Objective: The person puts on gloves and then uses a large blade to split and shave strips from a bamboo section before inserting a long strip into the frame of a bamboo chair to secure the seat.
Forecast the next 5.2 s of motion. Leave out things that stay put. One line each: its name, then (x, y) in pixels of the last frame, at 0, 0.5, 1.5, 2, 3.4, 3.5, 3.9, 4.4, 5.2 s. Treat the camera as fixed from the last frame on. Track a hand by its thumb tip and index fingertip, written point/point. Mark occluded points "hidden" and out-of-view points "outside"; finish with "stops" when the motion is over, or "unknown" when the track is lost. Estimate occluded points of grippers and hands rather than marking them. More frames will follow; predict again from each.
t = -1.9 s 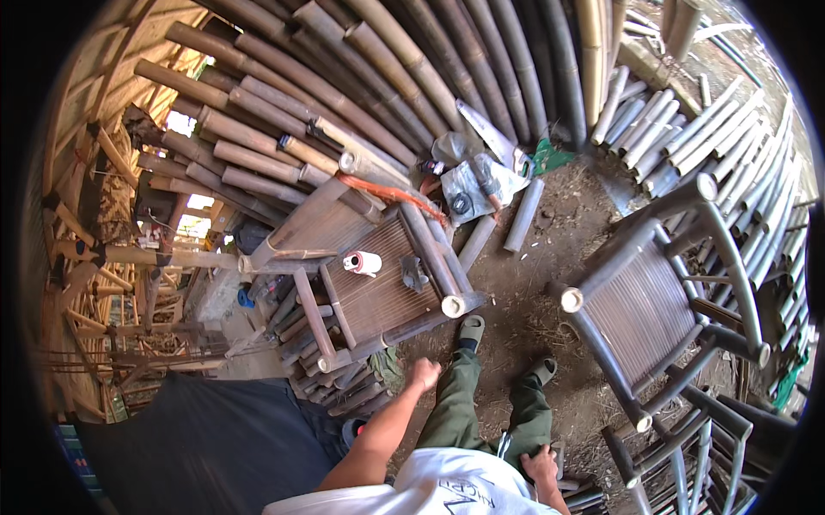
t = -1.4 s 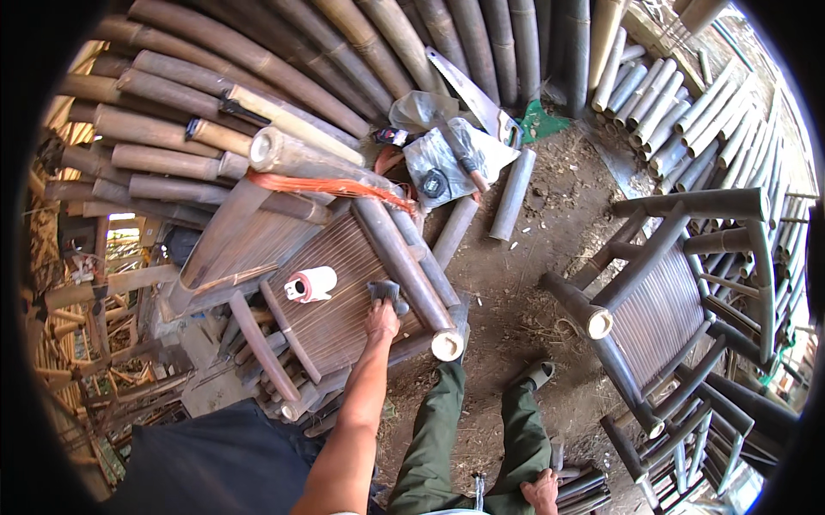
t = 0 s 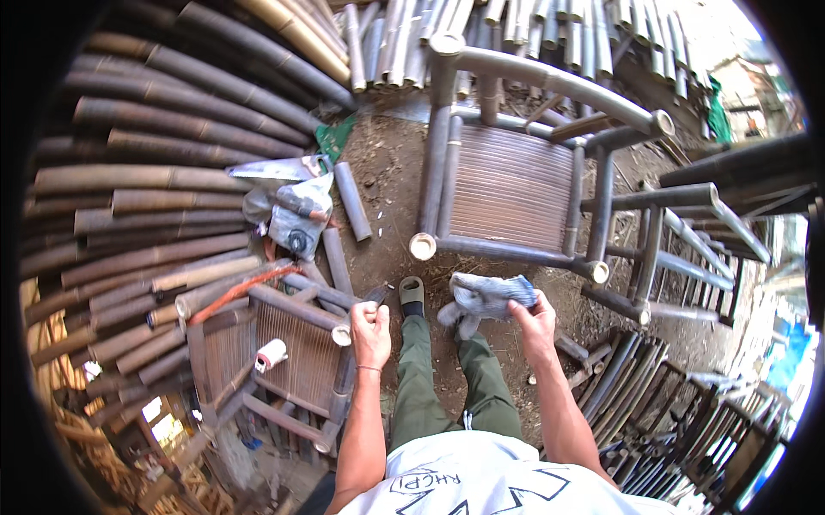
left hand: (386, 303)/(375, 304) (477, 318)/(473, 313) (512, 369)/(510, 364) (518, 403)/(517, 397) (541, 405)/(533, 403) (545, 403)/(537, 401) (555, 392)/(549, 391) (522, 339)/(516, 337) (316, 208)/(307, 219)
right hand: (510, 301)/(515, 291) (493, 348)/(494, 335) (537, 309)/(525, 294) (509, 332)/(476, 348) (553, 335)/(527, 332) (556, 332)/(538, 328) (572, 316)/(548, 312) (561, 259)/(533, 236) (471, 235)/(475, 225)

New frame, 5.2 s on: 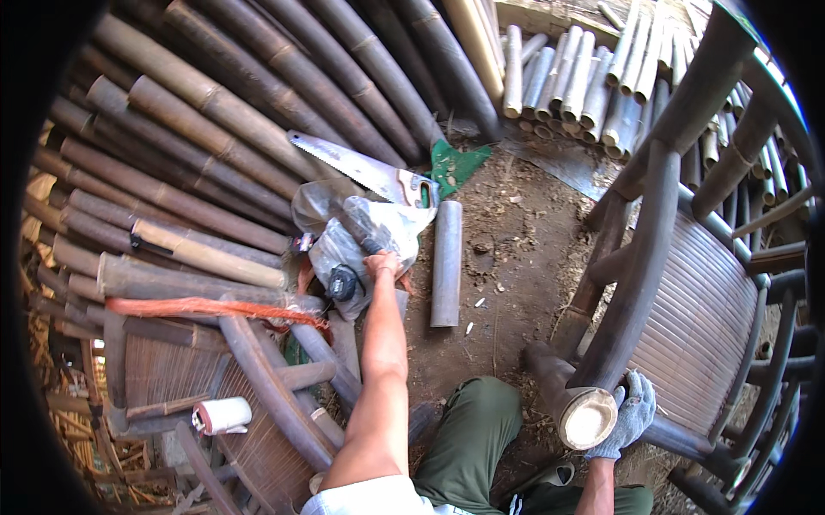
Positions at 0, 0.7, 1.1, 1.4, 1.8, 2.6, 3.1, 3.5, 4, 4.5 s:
machete with black-wrapped handle: (369, 232) (490, 184) hidden outside outside outside stops
pale notched wood block: outside outside outside outside outside outside outside (619, 506) (611, 494) (611, 494)
left hand: (391, 251)/(372, 260) (493, 336)/(523, 303) (674, 514)/(675, 498) (670, 415)/(676, 398) (665, 404)/(669, 386) (673, 411)/(674, 383) (658, 399)/(659, 376) (662, 398)/(663, 374) (672, 413)/(675, 388) (671, 401)/(676, 374)
right hand: (622, 391)/(634, 377) (629, 425)/(661, 377) outside/(716, 501) outside outside outside outside outside outside outside

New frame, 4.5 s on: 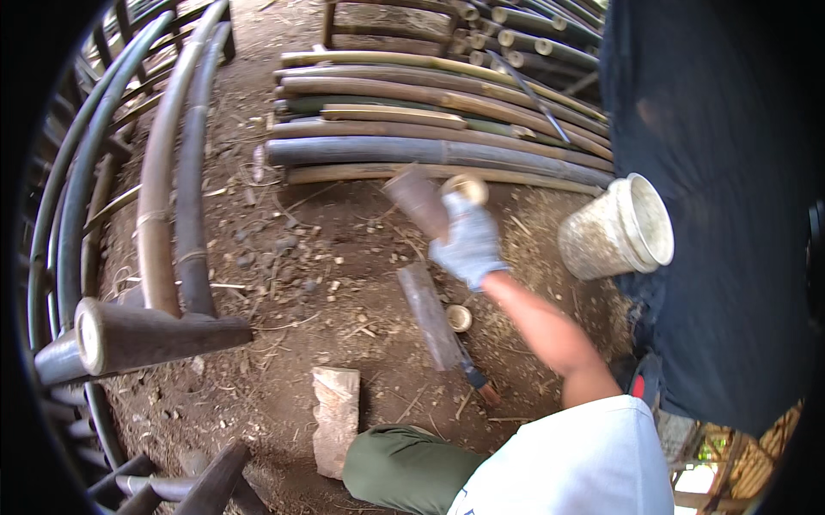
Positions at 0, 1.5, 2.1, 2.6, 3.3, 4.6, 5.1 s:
machete with black-wrapped handle: (470, 371) hidden hidden hidden hidden (472, 374) (496, 369)
short grey-brown bamboo section: hidden outside outside outside outside outside (278, 497)
left hand: outside outside outside outside outside outside (294, 463)/(240, 460)
right hand: (447, 225)/(450, 197) outside outside outside outside (475, 370)/(482, 344) (500, 390)/(504, 377)

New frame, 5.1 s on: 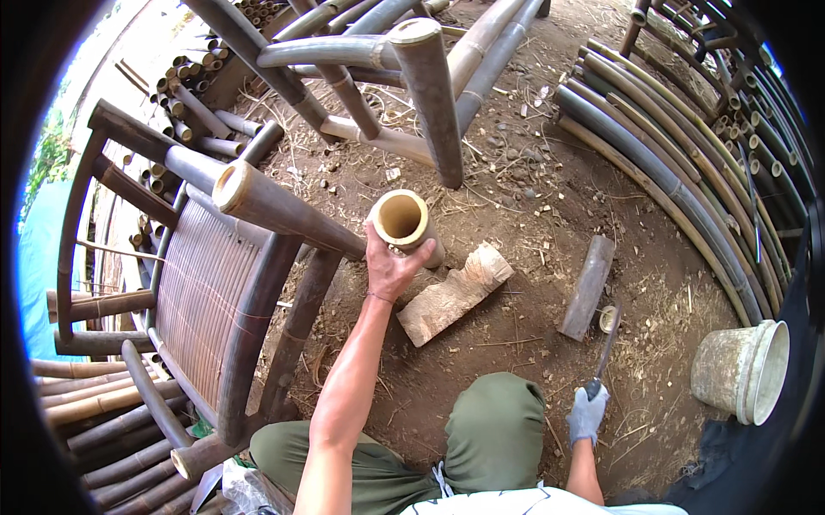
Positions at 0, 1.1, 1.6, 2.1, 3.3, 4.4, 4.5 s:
machete with black-wrapped handle: (603, 358) (441, 243) (443, 252) (433, 236) (416, 261) (425, 215) (425, 214)
dark wooden club: (588, 287) (588, 287) (588, 287) (588, 287) (588, 287) (656, 65) (631, 56)
short grey-brown bamboo section: (407, 232) (443, 256) (447, 259) (431, 245) (405, 236) (425, 236) (425, 236)
left hand: (435, 242)/(394, 208) (461, 283)/(416, 227) (461, 290)/(421, 231) (408, 211)/(340, 146) (408, 142)/(393, 116) (414, 289)/(392, 277) (414, 290)/(393, 278)
right hand: (582, 389)/(592, 384) (462, 316)/(473, 300) (464, 322)/(479, 311) (458, 299)/(474, 292) (403, 271)/(429, 268) (569, 190)/(626, 111) (546, 180)/(601, 99)

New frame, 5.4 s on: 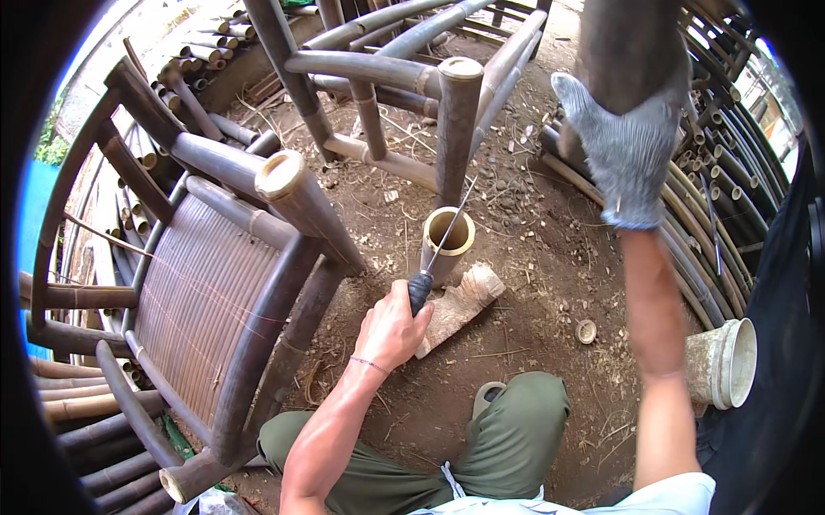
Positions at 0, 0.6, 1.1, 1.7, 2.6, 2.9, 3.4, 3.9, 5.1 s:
machete with black-wrapped handle: (442, 239) (439, 263) (421, 278) (447, 249) (460, 246) (466, 271) (470, 310) (493, 319) (520, 261)
dark wooden club: (625, 58) (479, 196) (477, 209) (579, 283) stops
short grey-brown bamboo section: (445, 247) (445, 247) (445, 247) (439, 248) (453, 233) (456, 234) (420, 241) (393, 258) (513, 285)
split bamboo half with pale inside: hidden hidden hidden hidden hidden hidden (472, 204) (462, 242) (462, 242)
left hand: (426, 308)/(404, 296) (425, 314)/(405, 304) (424, 308)/(402, 301) (485, 257)/(476, 223) (481, 232)/(478, 213) (485, 226)/(471, 225) (440, 149)/(425, 152) (325, 246)/(330, 242) (505, 312)/(509, 294)
right hand: (550, 116)/(591, 67) (511, 233)/(522, 171) (501, 258)/(509, 206) (468, 303)/(469, 304) (482, 290)/(492, 299) (476, 287)/(488, 282) (480, 341)/(491, 338) (503, 360)/(510, 365) (545, 341)/(540, 334)

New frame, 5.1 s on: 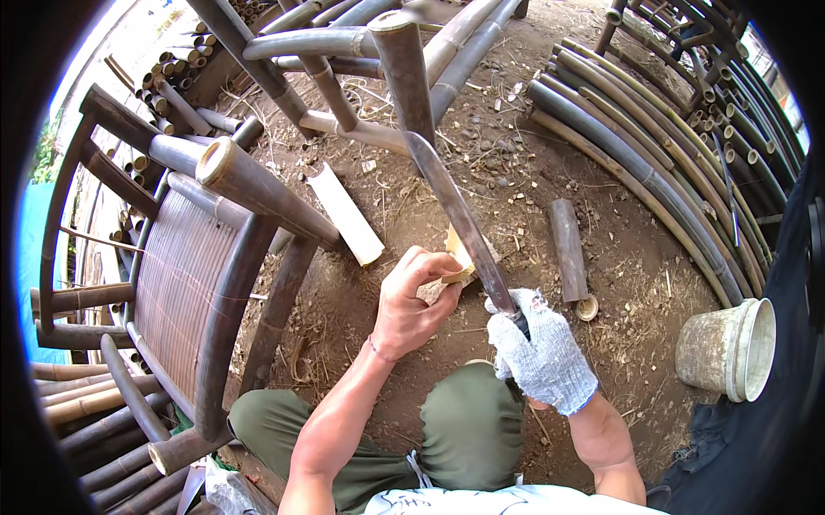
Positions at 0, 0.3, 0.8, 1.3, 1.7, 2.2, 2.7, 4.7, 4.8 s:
machete with black-wrapped handle: (464, 227) (460, 230) (463, 230) (476, 225) (514, 221) (564, 202) (472, 302) (497, 251) (499, 252)
short grey-brown bamboo section: (458, 255) (458, 257) (464, 241) (459, 248) (472, 251) (515, 228) (412, 246) (471, 255) (470, 258)
left hand: (454, 286)/(454, 265) (452, 288)/(460, 266) (453, 275)/(460, 252) (572, 197)/(545, 169) (591, 200)/(576, 151) (539, 225)/(531, 218) (396, 227)/(393, 201) (555, 211)/(518, 199) (555, 217)/(515, 209)
right hand: (494, 322)/(495, 312) (494, 323)/(495, 306) (490, 308)/(501, 297) (494, 287)/(508, 281) (520, 275)/(530, 280) (579, 257)/(592, 254) (482, 330)/(494, 332) (504, 292)/(512, 297) (506, 291)/(515, 292)

